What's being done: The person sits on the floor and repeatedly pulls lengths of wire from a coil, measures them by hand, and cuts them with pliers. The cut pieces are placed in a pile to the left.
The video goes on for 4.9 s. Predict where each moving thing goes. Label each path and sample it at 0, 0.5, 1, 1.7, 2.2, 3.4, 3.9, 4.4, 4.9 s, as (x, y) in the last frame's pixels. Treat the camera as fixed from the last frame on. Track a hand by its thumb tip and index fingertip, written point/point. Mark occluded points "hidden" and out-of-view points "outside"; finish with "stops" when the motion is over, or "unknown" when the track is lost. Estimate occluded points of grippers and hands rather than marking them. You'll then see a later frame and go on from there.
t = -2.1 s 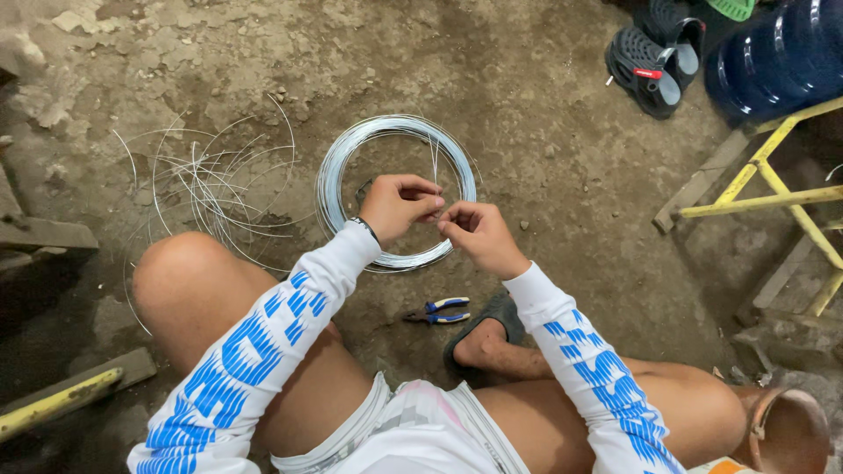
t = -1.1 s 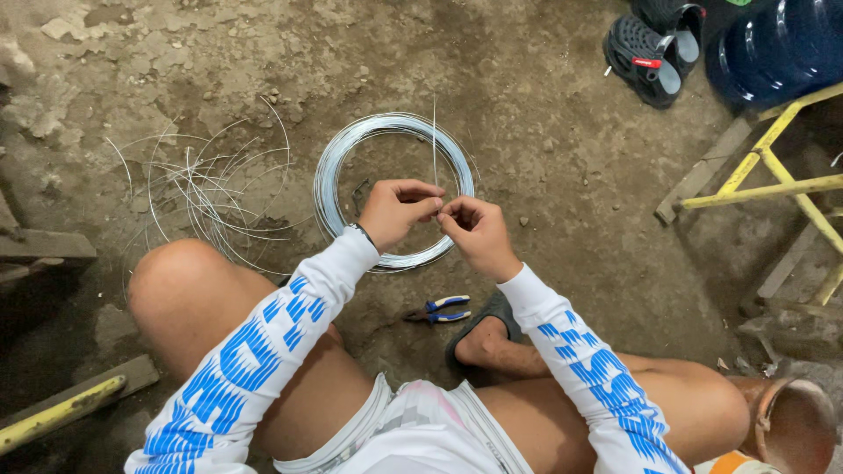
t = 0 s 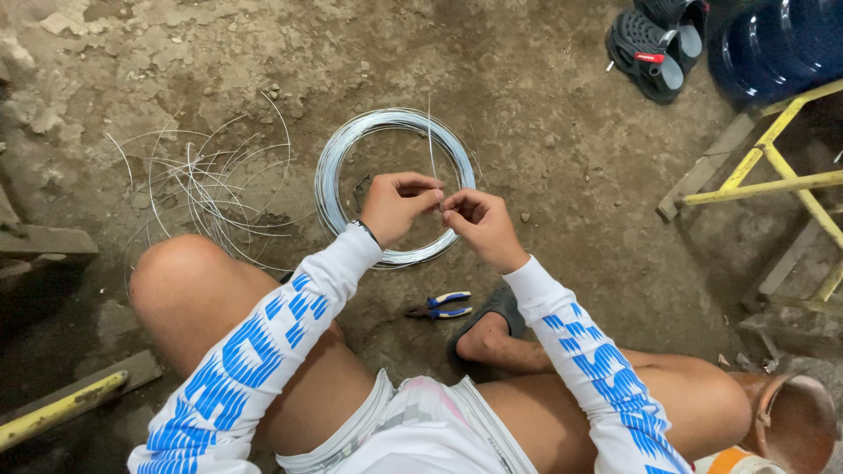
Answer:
left hand: (435, 195)/(439, 186) (437, 191)/(439, 183) (438, 192)/(440, 183) (437, 193)/(439, 184) (435, 193)/(436, 183) (434, 185)/(435, 184) (435, 181)/(437, 182) (429, 176)/(433, 175) (436, 189)/(436, 188)
right hand: (447, 214)/(444, 209) (446, 209)/(445, 209) (447, 207)/(445, 209) (450, 203)/(442, 208) (441, 208)/(440, 211) (447, 231)/(448, 236) (438, 229)/(440, 232) (436, 232)/(437, 233) (434, 241)/(435, 241)

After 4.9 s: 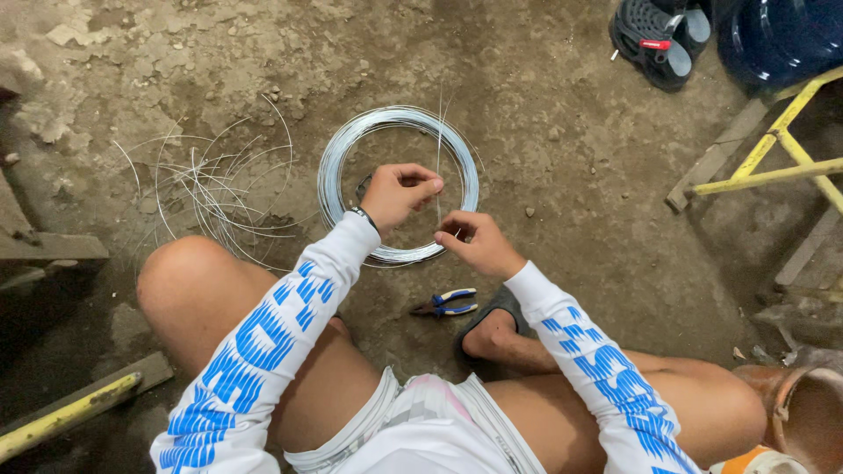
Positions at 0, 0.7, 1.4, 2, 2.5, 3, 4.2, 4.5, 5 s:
thin silver wire pieces: (439, 178) (439, 183) (445, 192) (455, 192) (456, 194) (452, 193) (448, 191) (448, 192) (454, 194)
left hand: (439, 184)/(439, 184) (439, 188)/(440, 188) (445, 198)/(446, 197) (455, 194)/(457, 193) (456, 185)/(458, 186) (459, 189)/(452, 190) (453, 188)/(450, 190) (454, 187)/(450, 190) (459, 201)/(453, 202)
right hand: (439, 237)/(440, 237) (441, 220)/(438, 221) (444, 219)/(440, 217) (455, 227)/(451, 230) (458, 238)/(453, 240) (450, 244)/(448, 246) (446, 232)/(441, 232) (442, 241)/(438, 241) (451, 219)/(444, 212)

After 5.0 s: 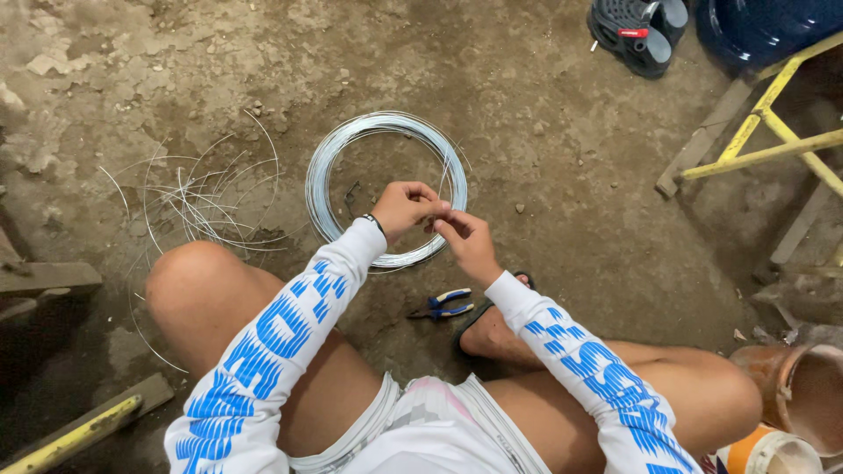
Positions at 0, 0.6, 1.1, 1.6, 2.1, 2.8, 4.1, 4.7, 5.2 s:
left hand: (444, 205)/(438, 206) (443, 209)/(439, 208) (436, 204)/(440, 206) (439, 195)/(439, 196) (438, 183)/(439, 184) (434, 182)/(441, 185) (433, 185)/(437, 187) stops
right hand: (438, 223)/(430, 217) (439, 224)/(434, 220) (439, 227)/(434, 226) (429, 230)/(427, 230) (420, 240)/(418, 242) (424, 244)/(421, 245) (413, 248)/(410, 250) stops

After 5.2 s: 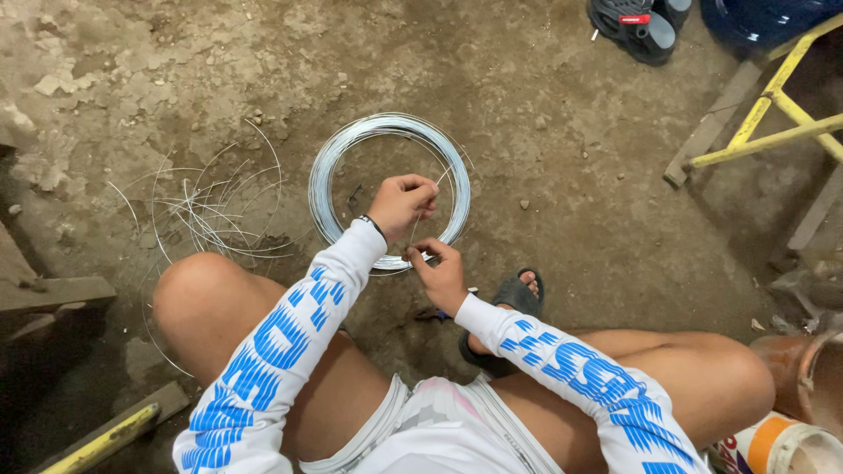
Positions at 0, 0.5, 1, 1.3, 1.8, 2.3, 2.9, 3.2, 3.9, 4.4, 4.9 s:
thin silver wire pieces: (425, 201) (427, 201) (422, 199) (416, 198) (420, 200) (420, 200) (420, 202) (420, 202) (419, 200) (407, 185) (401, 202)
left hand: (433, 189)/(435, 189) (431, 191)/(431, 190) (421, 207)/(423, 206) (416, 191)/(418, 193) (419, 185)/(425, 185) (421, 188)/(427, 187) (423, 189)/(428, 190) (424, 190)/(429, 191) (423, 192)/(427, 192) (407, 185)/(409, 189) (399, 205)/(400, 207)
right hand: (410, 251)/(409, 253) (414, 248)/(412, 249) (415, 241)/(413, 241) (409, 251)/(406, 251) (409, 248)/(407, 250) (408, 252)/(407, 250) (408, 254)/(406, 254) (406, 254)/(405, 255) (406, 254)/(403, 253) (426, 282)/(432, 266) (449, 301)/(442, 291)

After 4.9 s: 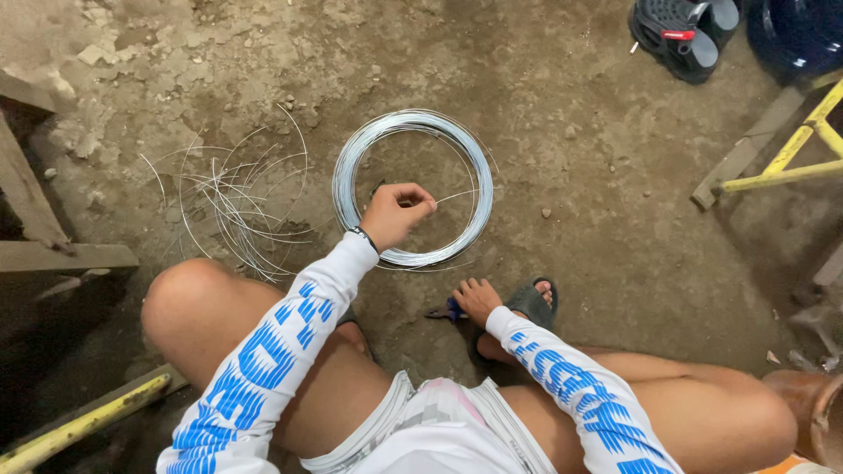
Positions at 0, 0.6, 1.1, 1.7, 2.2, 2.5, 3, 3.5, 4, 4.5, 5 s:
thin silver wire pieces: (433, 203) (433, 195) (441, 196) (442, 195) (446, 199) (448, 207) (451, 208) (450, 207) (451, 207) (455, 207) (459, 203)
blue and white handled pliers: (453, 311) (447, 287) (466, 235) (462, 231) (460, 226) (461, 227) (466, 224) (464, 225) (463, 226) (473, 220) (479, 215)
left hand: (431, 206)/(432, 208) (428, 197)/(429, 197) (435, 199)/(438, 200) (437, 196)/(440, 198) (438, 201)/(442, 203) (442, 208)/(445, 209) (447, 209)/(451, 212) (448, 209)/(451, 212) (447, 210)/(451, 213) (450, 208)/(455, 210) (434, 191)/(432, 195)
right hand: (466, 305)/(459, 294) (455, 301)/(450, 286) (461, 248)/(450, 230) (462, 239)/(453, 215) (458, 231)/(450, 211) (456, 231)/(452, 212) (455, 227)/(453, 210) (453, 226)/(453, 209) (450, 227)/(451, 214) (454, 216)/(459, 209) (460, 213)/(465, 210)

